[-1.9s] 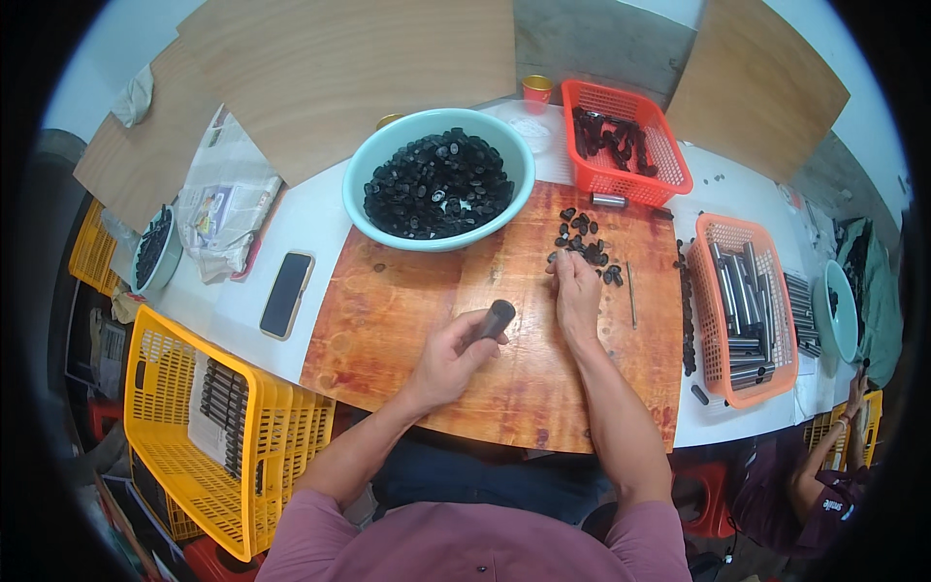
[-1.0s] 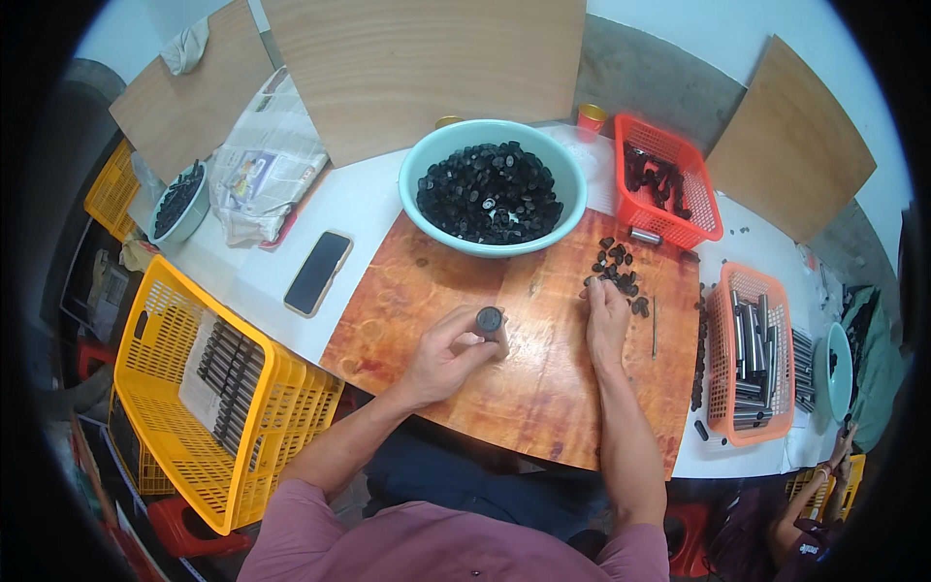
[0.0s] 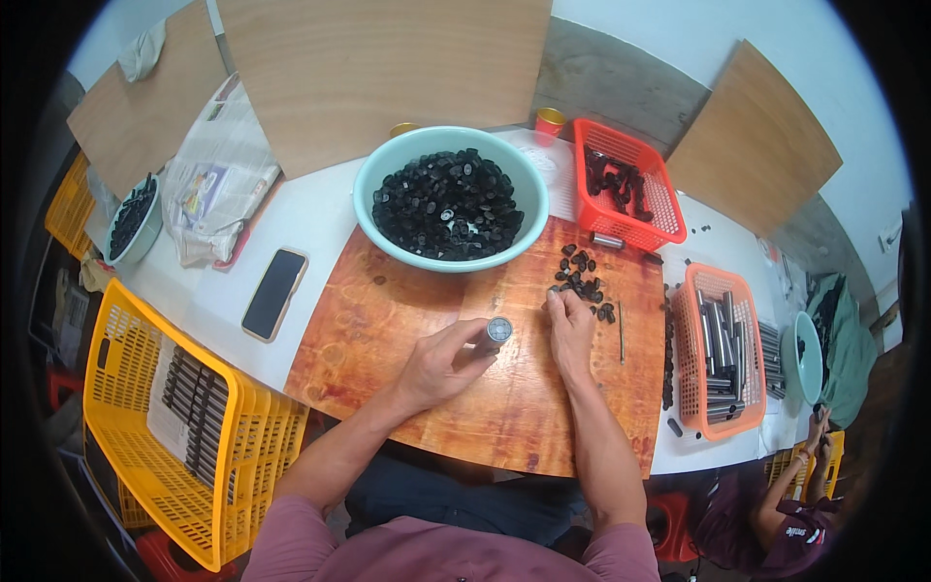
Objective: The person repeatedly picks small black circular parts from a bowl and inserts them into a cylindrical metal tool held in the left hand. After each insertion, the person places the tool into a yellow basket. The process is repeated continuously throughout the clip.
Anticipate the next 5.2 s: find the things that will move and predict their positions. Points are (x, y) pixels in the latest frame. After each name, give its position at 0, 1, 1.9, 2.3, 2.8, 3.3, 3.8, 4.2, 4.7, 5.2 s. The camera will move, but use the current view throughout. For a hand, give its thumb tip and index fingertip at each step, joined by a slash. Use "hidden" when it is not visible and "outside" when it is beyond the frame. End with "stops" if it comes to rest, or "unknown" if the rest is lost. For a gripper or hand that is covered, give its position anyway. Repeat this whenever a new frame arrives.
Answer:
metal tube with black end: (490, 338) (476, 322) (125, 345) (170, 427) (183, 418) (184, 421) (183, 416) hidden hidden hidden
left hand: (490, 357)/(489, 321) (477, 343)/(471, 303) (125, 344)/(126, 336) (170, 424)/(171, 426) (184, 417)/(182, 421) (187, 420)/(191, 427) (170, 411)/(174, 417) (127, 310)/(124, 296) (488, 320)/(491, 317) (547, 309)/(546, 315)
right hand: (551, 293)/(550, 309) (551, 292)/(548, 307) (565, 287)/(570, 306) (585, 287)/(587, 289) (588, 284)/(588, 294) (587, 286)/(590, 290) (577, 292)/(582, 305) (542, 324)/(547, 321) (720, 331)/(722, 328) (720, 336)/(725, 338)

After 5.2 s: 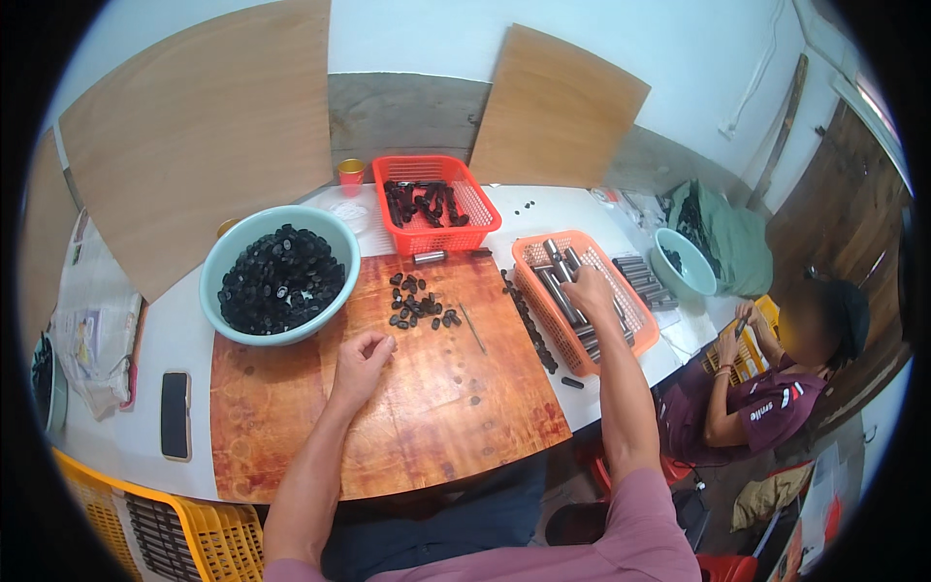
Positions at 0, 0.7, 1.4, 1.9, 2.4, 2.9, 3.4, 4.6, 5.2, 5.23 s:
metal tube with oval hole: (576, 268) (376, 334) (384, 348) (386, 349) (388, 351) (387, 351) (387, 352) (394, 360) stops
small black oval button: hidden hidden hidden (410, 326) (409, 337) (413, 339) (412, 342) (397, 341) stops
left hand: (390, 338)/(394, 344) (378, 337)/(383, 323) (385, 344)/(391, 331) (385, 345)/(391, 331) (388, 347)/(395, 332) (386, 346)/(392, 329) (385, 346)/(392, 330) (391, 349)/(402, 329) stops
right hand: (569, 286)/(577, 285) (386, 355)/(395, 349) (418, 330)/(418, 318) (413, 332)/(413, 322) (415, 331)/(414, 327) (419, 342)/(415, 330) (417, 349)/(414, 334) (406, 348)/(404, 332) stops

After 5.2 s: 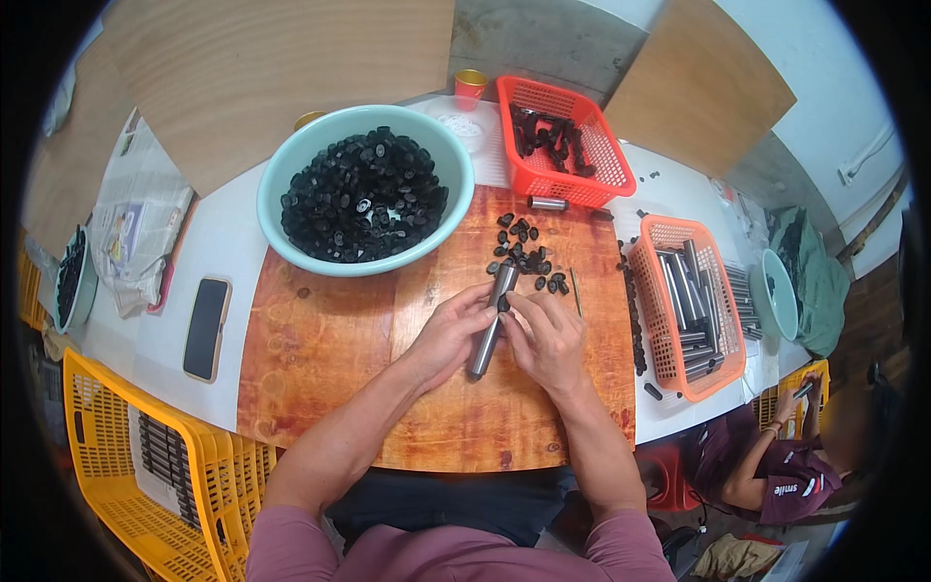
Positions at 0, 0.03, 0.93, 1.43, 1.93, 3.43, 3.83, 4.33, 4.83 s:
metal tube with oval hole: (492, 320) (491, 320) (484, 327) (485, 345) (485, 343) (457, 329) (461, 333) (460, 337) (466, 323)
left hand: (493, 308)/(505, 284) (492, 308)/(505, 285) (492, 301)/(505, 297) (499, 312)/(508, 328) (500, 315)/(510, 329) (464, 342)/(470, 316) (468, 345)/(469, 322) (470, 346)/(472, 325) (467, 336)/(472, 309)
right hand: (509, 315)/(514, 298) (509, 315)/(514, 297) (503, 317)/(507, 297) (512, 302)/(511, 287) (515, 302)/(513, 286) (491, 324)/(485, 306) (495, 333)/(492, 319) (465, 281)/(472, 283) (487, 268)/(482, 277)

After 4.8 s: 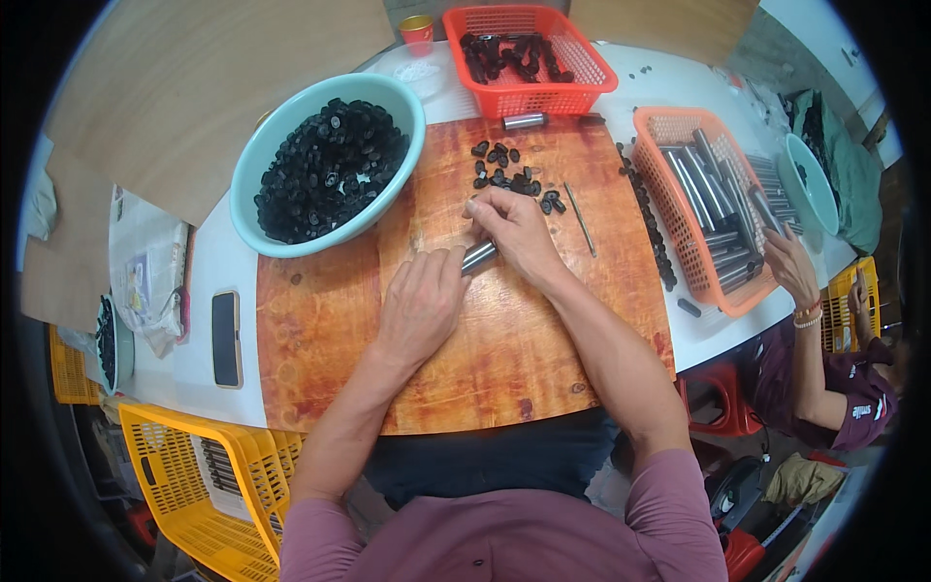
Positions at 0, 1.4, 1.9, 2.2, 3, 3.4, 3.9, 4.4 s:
metal tube with oval hole: (460, 268) (439, 267) (458, 269) (456, 271) (451, 301) (446, 305) (434, 301) (436, 310)
left hand: (463, 281)/(460, 252) (450, 274)/(443, 242) (465, 282)/(461, 250) (466, 281)/(461, 255) (461, 311)/(457, 287) (459, 315)/(452, 293) (445, 307)/(443, 291) (443, 314)/(439, 301)
right hand: (468, 205)/(468, 216) (467, 232)/(465, 225) (492, 254)/(486, 240) (493, 258)/(487, 243) (447, 238)/(458, 236) (447, 241)/(460, 235) (435, 243)/(452, 228) (434, 248)/(452, 233)

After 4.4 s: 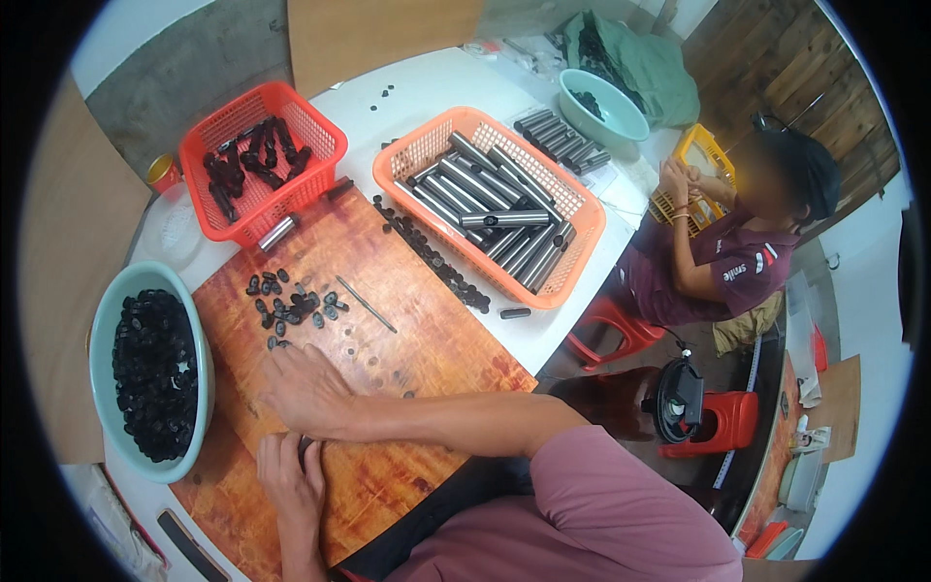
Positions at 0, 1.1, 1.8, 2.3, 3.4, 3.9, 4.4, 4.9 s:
metal tube with oval hole: (303, 445) (306, 441) (294, 421) (294, 428) (288, 408) (283, 408) (288, 407) (291, 409)
small black oval button: hidden hidden (282, 401) hidden (282, 378) (297, 367) (300, 364) (276, 396)
left hand: (310, 445)/(300, 438) (315, 438)/(299, 426) (263, 396)/(294, 385) (276, 402)/(301, 396) (274, 403)/(260, 367) (263, 401)/(264, 369) stops
right hand: (268, 395)/(273, 373) (271, 380)/(281, 366) (283, 340)/(292, 341) (283, 348)/(291, 349) (283, 388)/(282, 372) (303, 358)/(297, 344) (306, 363)/(302, 348) (289, 397)/(276, 386)

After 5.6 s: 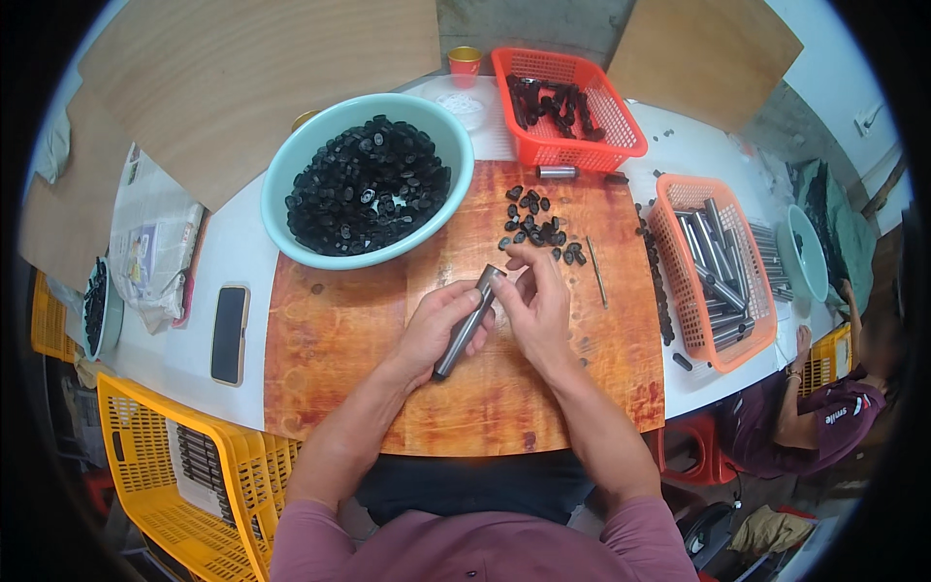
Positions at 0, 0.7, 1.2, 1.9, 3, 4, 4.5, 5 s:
metal tube with oval hole: (467, 323) (471, 318) (467, 307) (472, 312) (475, 320) (484, 322) (490, 319) (436, 376)
left hand: (476, 290)/(494, 295) (486, 306)/(493, 296) (485, 316)/(475, 291) (488, 322)/(483, 301) (491, 327)/(486, 306) (495, 333)/(488, 316) (500, 328)/(492, 308) (446, 368)/(442, 364)
right hand: (494, 280)/(501, 260) (498, 274)/(495, 261) (506, 278)/(502, 269) (510, 295)/(502, 284) (488, 254)/(500, 254) (497, 257)/(508, 257) (512, 243)/(517, 249) (550, 220)/(540, 237)

